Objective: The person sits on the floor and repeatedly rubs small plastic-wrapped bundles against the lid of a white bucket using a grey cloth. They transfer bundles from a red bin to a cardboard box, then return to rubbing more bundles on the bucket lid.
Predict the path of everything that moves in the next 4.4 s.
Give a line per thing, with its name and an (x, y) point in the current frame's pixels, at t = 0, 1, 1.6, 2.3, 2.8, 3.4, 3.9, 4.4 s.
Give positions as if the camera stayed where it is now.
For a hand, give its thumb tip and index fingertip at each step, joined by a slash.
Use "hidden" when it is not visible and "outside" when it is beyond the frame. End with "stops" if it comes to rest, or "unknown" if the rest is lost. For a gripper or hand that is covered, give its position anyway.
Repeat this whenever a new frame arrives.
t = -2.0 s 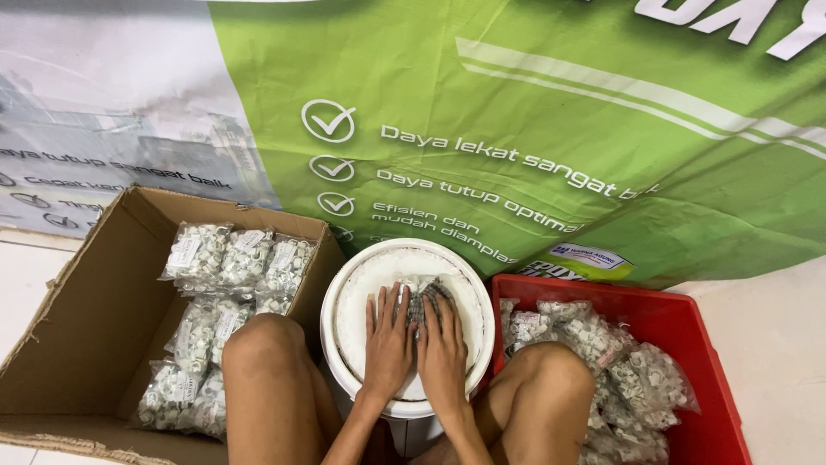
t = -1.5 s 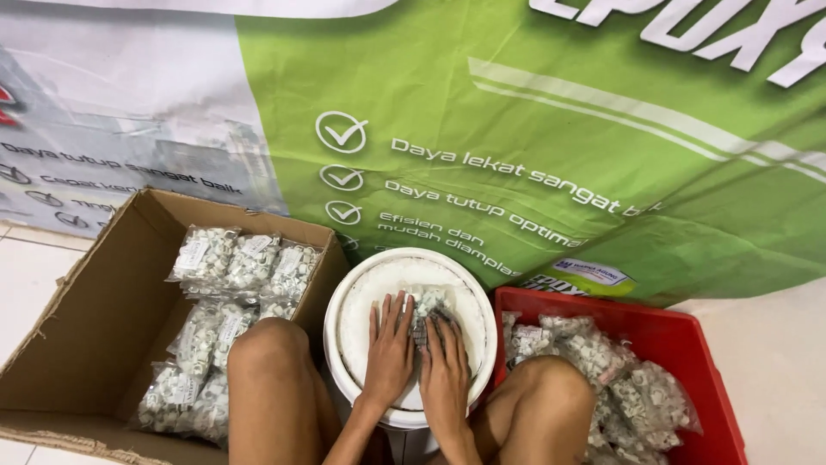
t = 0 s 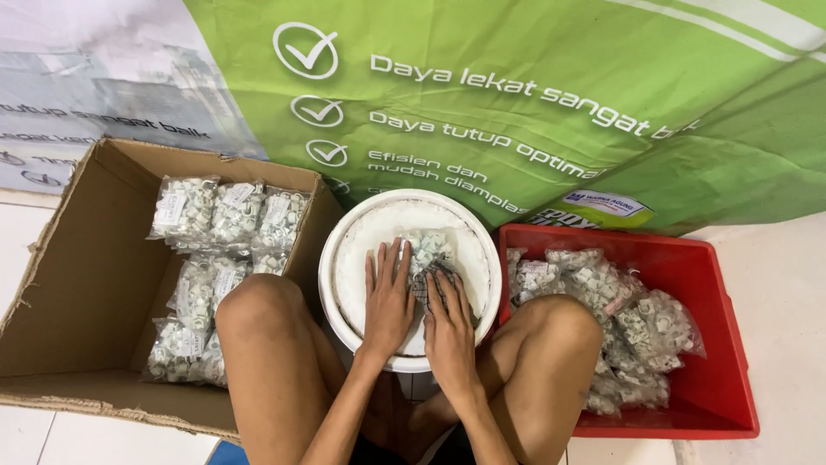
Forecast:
grey checked cloth: (436, 284) (437, 233) (432, 272) (433, 233) (436, 255) (434, 254) (434, 239) (438, 273)
right hand: (431, 314)/(427, 275) (431, 247)/(430, 222) (421, 299)/(425, 269) (426, 239)/(423, 216) (425, 273)/(427, 247) (425, 270)/(423, 243) (426, 245)/(425, 223) (427, 293)/(428, 265)

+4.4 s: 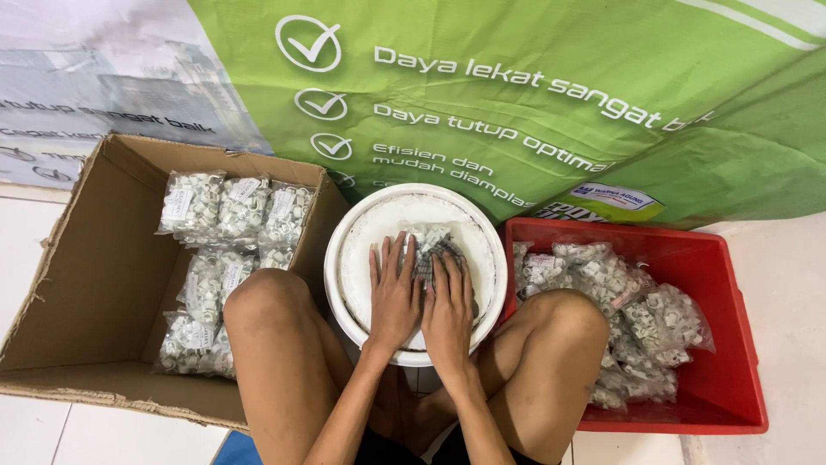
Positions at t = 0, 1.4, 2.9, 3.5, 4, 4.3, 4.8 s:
grey checked cloth: (443, 266) (439, 262) (434, 262) (429, 238) (428, 240) (430, 273) (464, 234)
left hand: (422, 276)/(413, 235) (416, 271)/(414, 236) (416, 280)/(405, 236) (418, 275)/(404, 240) (420, 273)/(408, 244) (415, 283)/(401, 241) (420, 299)/(415, 279)
right hand: (431, 287)/(433, 258) (424, 286)/(430, 258) (420, 286)/(423, 261) (414, 241)/(415, 222) (411, 257)/(409, 234) (425, 294)/(421, 266) (471, 246)/(463, 218)

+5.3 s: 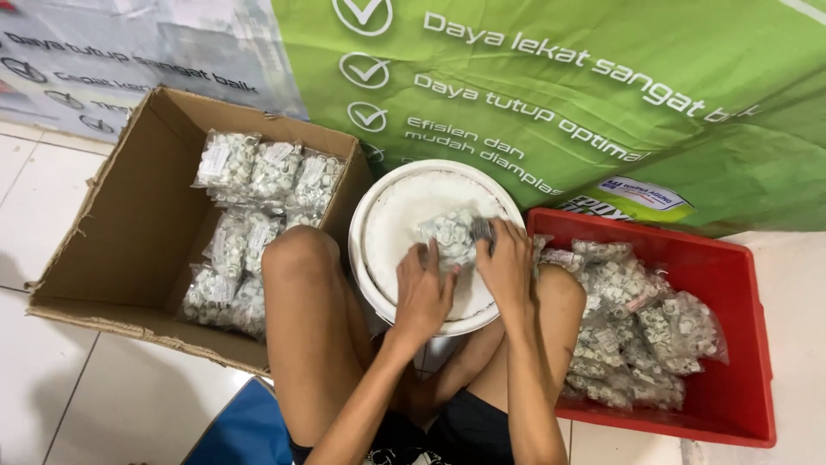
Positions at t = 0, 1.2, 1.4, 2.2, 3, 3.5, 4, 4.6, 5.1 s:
grey checked cloth: (487, 232) (473, 218) (475, 215) (466, 254) (469, 216) (460, 255) (466, 223) (465, 217) (464, 276)
left hand: (459, 273)/(434, 242) (450, 243)/(461, 193) (447, 241)/(457, 195) (450, 234)/(457, 201) (451, 234)/(458, 199) (450, 232)/(456, 204) (448, 235)/(454, 203) stops
right hand: (485, 242)/(486, 221) (469, 217)/(472, 194) (470, 209)/(472, 189) (458, 269)/(461, 240) (461, 211)/(470, 196) (456, 273)/(466, 242) (466, 215)/(468, 202) (446, 216)/(467, 200) (452, 291)/(466, 255)

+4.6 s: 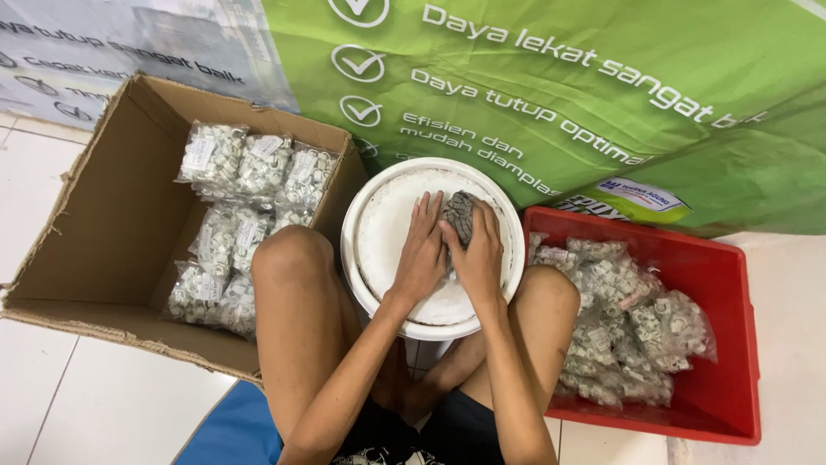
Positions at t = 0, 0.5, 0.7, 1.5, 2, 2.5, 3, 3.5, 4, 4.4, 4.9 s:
grey checked cloth: (462, 220) (460, 280) (459, 279) (491, 223) (497, 230) (485, 229) stops
clear bag of white clips: (454, 238) (463, 238) (462, 238) (448, 246) (449, 243) (416, 217) (213, 151) (267, 229) (273, 233) (257, 235) (260, 235)
left hand: (446, 235)/(448, 202) (441, 234)/(446, 203) (441, 234)/(448, 205) (412, 230)/(432, 200) (417, 257)/(438, 228) (389, 214)/(386, 199) (214, 133)/(206, 111) (271, 214)/(269, 206) (274, 218)/(268, 209) (217, 241)/(179, 205) (228, 219)/(205, 192)
right hand: (443, 220)/(465, 203) (448, 297)/(463, 261) (448, 295)/(460, 260) (486, 232)/(498, 198) (475, 281)/(466, 252) (465, 223)/(474, 208) (267, 148)/(284, 108) (296, 202)/(298, 197) (285, 211)/(274, 201) stops

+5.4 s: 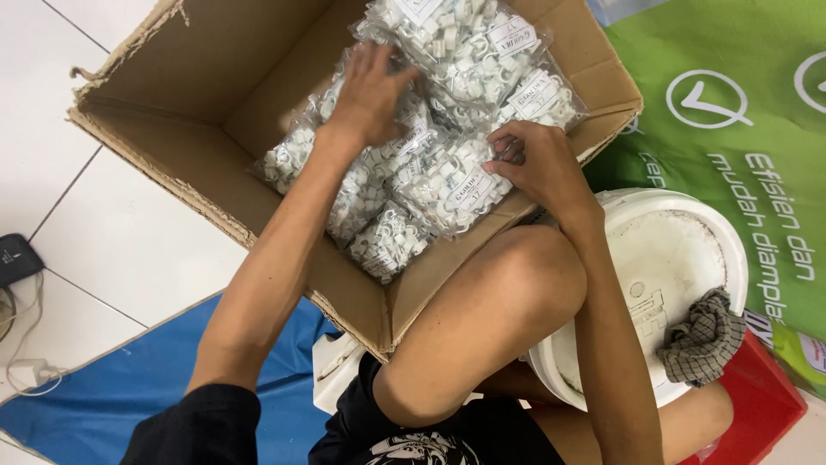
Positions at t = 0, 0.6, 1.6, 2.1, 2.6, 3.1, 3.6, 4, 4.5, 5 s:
clear bag of white clips: (452, 185) (453, 186) (455, 187) (454, 187) (457, 186) (481, 181) stops
left hand: (405, 136)/(424, 81) (449, 152)/(446, 137) (375, 122)/(349, 43) (389, 136)/(351, 53) (375, 119)/(364, 45) (384, 92)/(365, 42) (670, 178)/(674, 124) outside outside (631, 421)/(625, 390)
right hand: (484, 171)/(489, 147) (486, 173)/(489, 148) (483, 172)/(492, 148) (483, 170)/(491, 147) (483, 158)/(497, 147) (506, 145)/(509, 130) (703, 238)/(729, 200) outside outside (663, 429)/(663, 420)

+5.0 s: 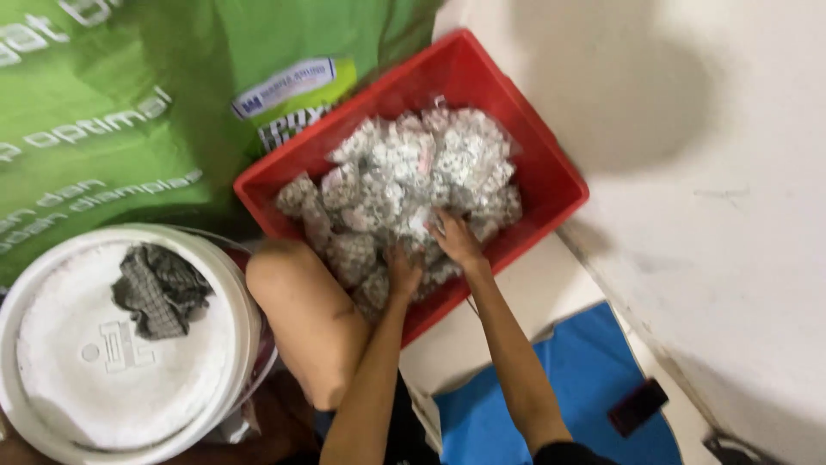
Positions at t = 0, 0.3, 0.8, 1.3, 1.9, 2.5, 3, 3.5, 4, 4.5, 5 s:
grey checked cloth: (161, 291) (161, 291) (161, 291) (161, 291) (161, 291) (150, 288) (126, 337) (109, 317) (103, 269) (87, 300) (124, 355)
clear bag of white clips: (419, 226) (413, 226) (419, 227) (344, 349) outside outside outside outside outside outside outside
left hand: (424, 246)/(403, 235) (420, 237)/(402, 235) (424, 235)/(404, 222) (388, 302)/(367, 257) outside (82, 383)/(23, 354) (40, 393)/(19, 364) (51, 385)/(1, 354) (41, 380)/outside (42, 377)/outside (43, 386)/outside
right hand: (425, 223)/(432, 210) (424, 226)/(431, 211) (451, 216)/(461, 196) (441, 295)/(459, 280) (95, 462)/(108, 397) (120, 345)/(73, 316) (45, 406)/(15, 373) (42, 385)/(8, 361) (27, 315)/(3, 298) (26, 361)/outside (60, 441)/(37, 402)

